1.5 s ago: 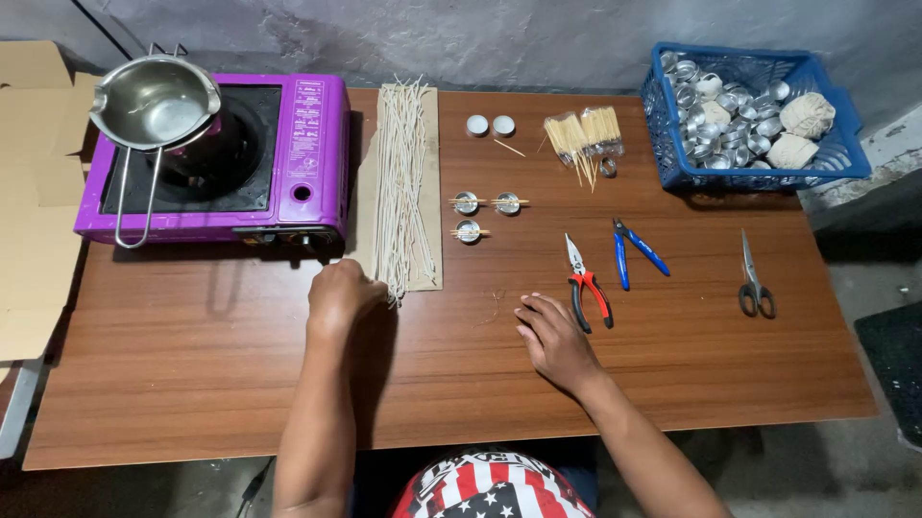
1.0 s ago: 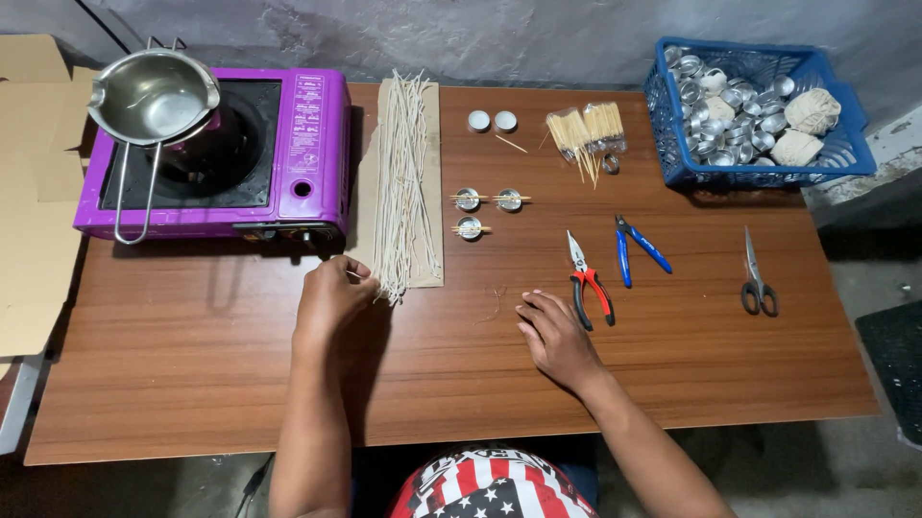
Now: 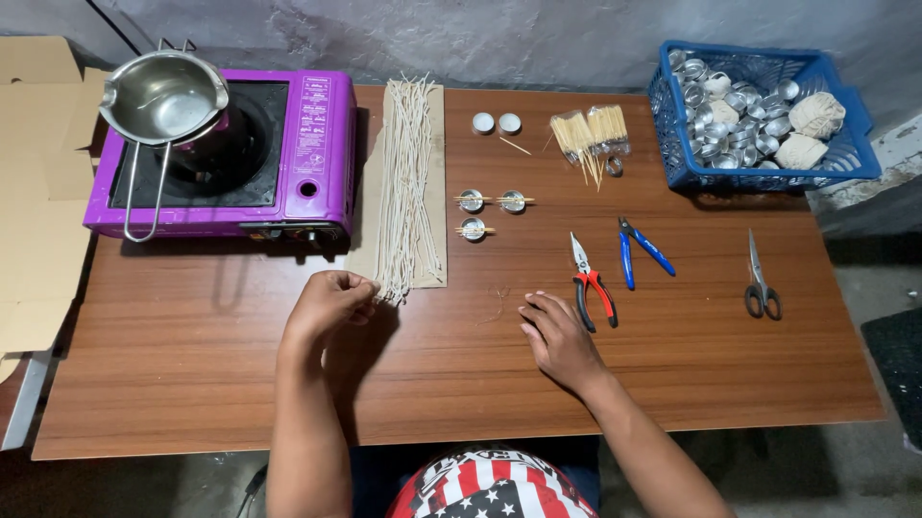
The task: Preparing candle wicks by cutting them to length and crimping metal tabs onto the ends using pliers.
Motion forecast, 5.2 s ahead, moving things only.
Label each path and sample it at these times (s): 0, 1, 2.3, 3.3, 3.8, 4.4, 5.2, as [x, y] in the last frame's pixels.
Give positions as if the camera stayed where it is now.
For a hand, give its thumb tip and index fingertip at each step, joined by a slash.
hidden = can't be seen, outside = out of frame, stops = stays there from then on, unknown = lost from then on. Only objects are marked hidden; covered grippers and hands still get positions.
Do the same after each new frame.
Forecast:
long white wick: [383, 199] [371, 189] [377, 295] [363, 316] [356, 320] [351, 322] [347, 323]
left hand: [374, 290]/[373, 297] [373, 280]/[374, 281] [447, 321]/[455, 317] [457, 324]/[473, 304] [468, 320]/[478, 302] [472, 312]/[472, 301] [472, 307]/[472, 302]
right hand: [522, 325]/[520, 311] [482, 331]/[478, 314] [492, 341]/[482, 342] [503, 308]/[497, 300] [506, 305]/[502, 298] [628, 266]/[629, 257] [732, 284]/[730, 276]

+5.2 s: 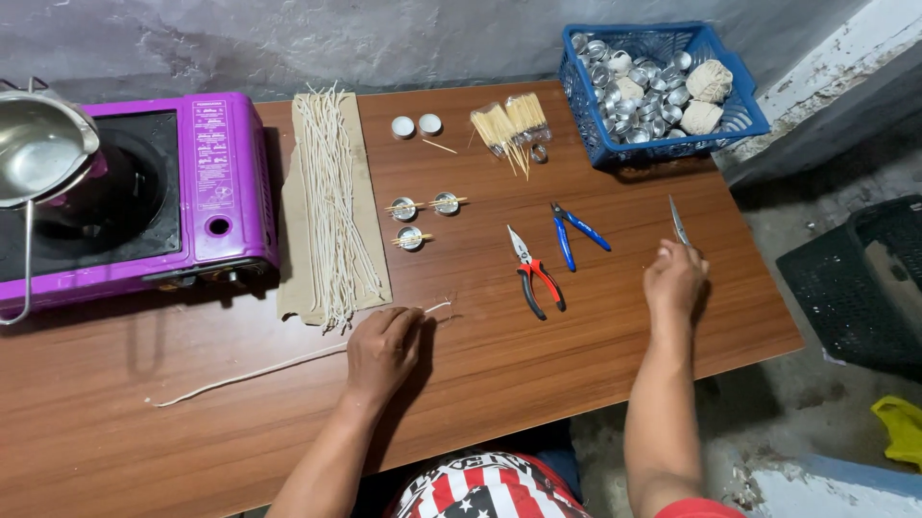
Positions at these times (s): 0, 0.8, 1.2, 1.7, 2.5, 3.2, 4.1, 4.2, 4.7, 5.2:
long white wick: [292, 363] [277, 374] [256, 387] [243, 392] [233, 397] [245, 399] [238, 407] [239, 407] [245, 406] [247, 406]
black-handled scissors: [683, 239] [689, 244] [661, 236] [451, 347] [414, 385] [402, 378] [399, 376] [397, 375] [400, 368] [401, 367]
left hand: [424, 319]/[423, 314] [405, 329]/[404, 319] [391, 336]/[386, 337] [380, 336]/[379, 335] [373, 335]/[368, 336] [381, 340]/[377, 338] [376, 339]/[375, 338] [378, 339]/[376, 340] [385, 340]/[382, 340] [385, 342]/[384, 339]
right hand: [666, 251]/[663, 243] [674, 259]/[687, 263] [646, 257]/[659, 242] [463, 378]/[461, 352] [426, 407]/[426, 391] [412, 400]/[414, 381] [404, 396]/[409, 378] [403, 396]/[407, 376] [405, 387]/[407, 371] [407, 387]/[408, 373]

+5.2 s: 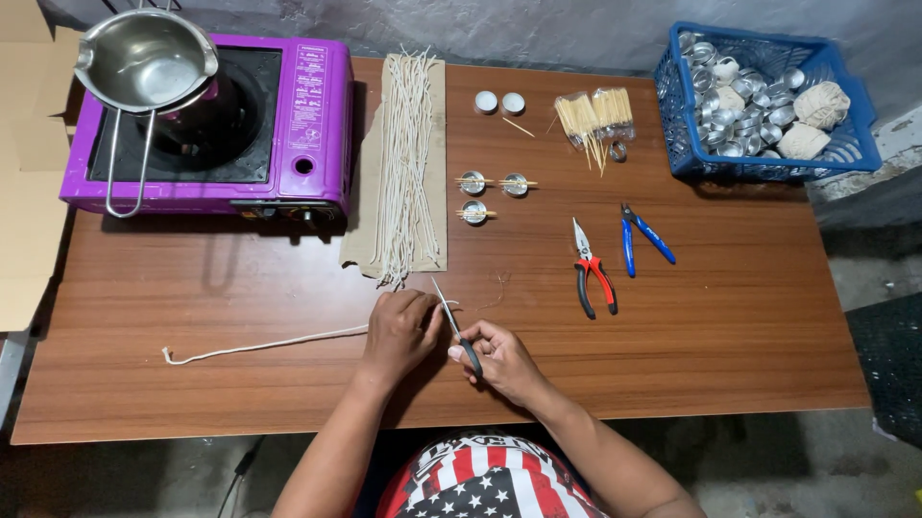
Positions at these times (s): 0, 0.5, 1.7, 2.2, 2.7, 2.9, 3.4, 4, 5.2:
long white wick: [305, 338] [307, 338] [296, 337] [298, 339] [292, 340] [291, 342] [288, 349] [282, 320] [284, 319]
black-handled scissors: [458, 331] [458, 329] [469, 332] [465, 331] [473, 327] [473, 324] [655, 262] [765, 277] [769, 275]
left hand: [439, 306]/[438, 304] [443, 307]/[441, 305] [431, 303]/[431, 300] [429, 307]/[441, 304] [427, 303]/[437, 295] [422, 305]/[437, 297] [416, 323]/[417, 317] [398, 308]/[402, 301] [430, 293]/[431, 285]
right hand: [451, 354]/[453, 341] [454, 345]/[454, 337] [475, 341]/[462, 342] [469, 338]/[453, 309] [482, 332]/[460, 312] [480, 335]/[460, 312] [636, 293]/[655, 259] [762, 293]/[767, 288] [694, 231]/[699, 226]

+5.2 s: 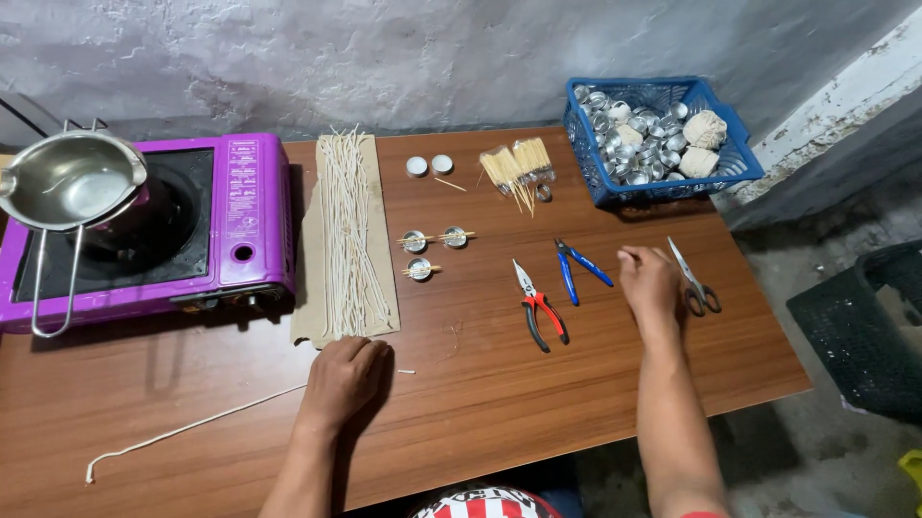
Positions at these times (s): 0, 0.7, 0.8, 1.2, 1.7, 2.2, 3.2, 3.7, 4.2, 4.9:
wooden toothpick: hidden hidden hidden hidden hidden hidden [438, 318] [432, 338] stops
left hand: [383, 356]/[384, 348] [379, 349]/[376, 346] [378, 348]/[376, 345] [376, 347]/[372, 356] [375, 348]/[372, 359] [377, 349]/[372, 360] [430, 335]/[428, 323] [424, 333]/[424, 330] stops
right hand: [621, 255]/[624, 250] [517, 197]/[517, 198] [513, 198]/[514, 199] [514, 194]/[509, 202] [512, 195]/[511, 211] [530, 215]/[535, 229] [450, 335]/[446, 329] [442, 349]/[438, 341] stops

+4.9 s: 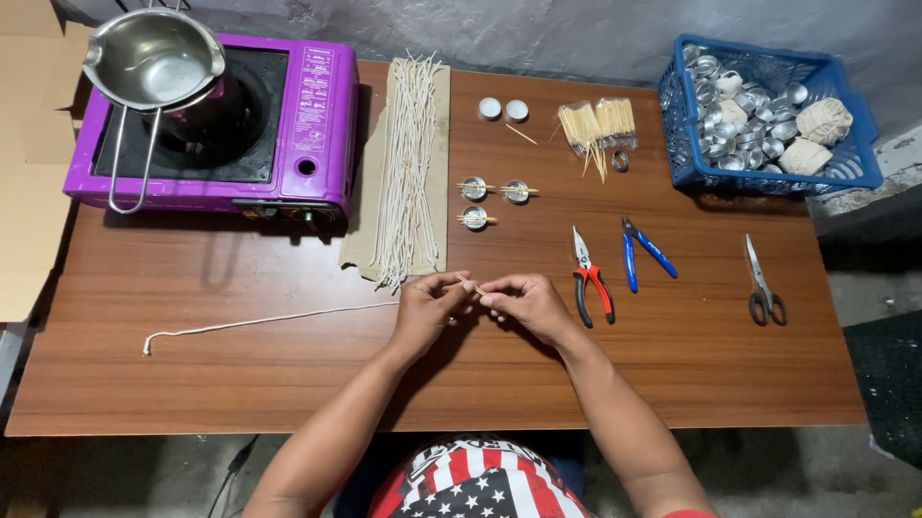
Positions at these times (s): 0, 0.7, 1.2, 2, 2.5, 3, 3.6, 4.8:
wooden toothpick: hidden hidden hidden hidden [573, 186] [479, 280] [484, 292] [480, 289]
left hand: [472, 284]/[470, 273] [473, 287]/[470, 280] [455, 272]/[451, 271] [458, 273]/[453, 271] [465, 278]/[462, 272] [477, 285]/[475, 278] [477, 289]/[475, 281] [471, 285]/[462, 280]
right hand: [482, 304]/[480, 289] [489, 304]/[488, 295] [603, 191]/[605, 193] [587, 162]/[582, 168] [574, 203]/[577, 203] [494, 293]/[488, 283] stops

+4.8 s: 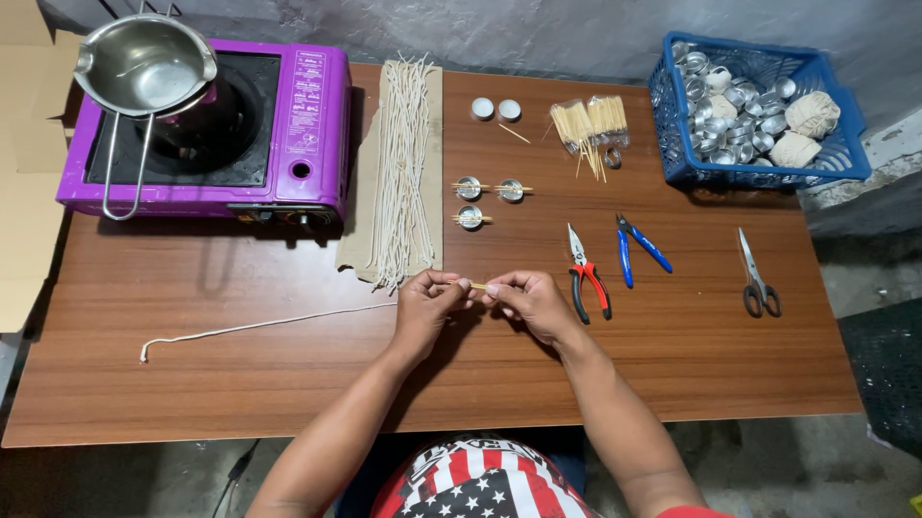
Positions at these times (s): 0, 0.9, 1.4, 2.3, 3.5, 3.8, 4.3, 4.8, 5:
wooden toothpick: [477, 286] [478, 294] [461, 285] [470, 282] [474, 302] [478, 309] [474, 308] [463, 295] [462, 294]
wooden toothpick: [478, 286] [479, 294] [463, 285] [471, 281] [475, 302] [480, 309] [474, 308] [463, 295] [462, 294]
left hand: [470, 282]/[460, 278] [470, 299]/[471, 293] [457, 288]/[458, 284] [466, 285]/[468, 279] [467, 301]/[470, 303] [467, 309]/[470, 311] [460, 323]/[460, 318] [460, 301]/[460, 299] [460, 295]/[464, 295]
right hand: [489, 292]/[486, 286] [489, 293]/[483, 287] [483, 321]/[487, 302] [480, 293]/[479, 285] [481, 305]/[478, 301] [482, 304]/[481, 305] [480, 312]/[487, 312] [473, 298]/[474, 296] [474, 296]/[472, 294]

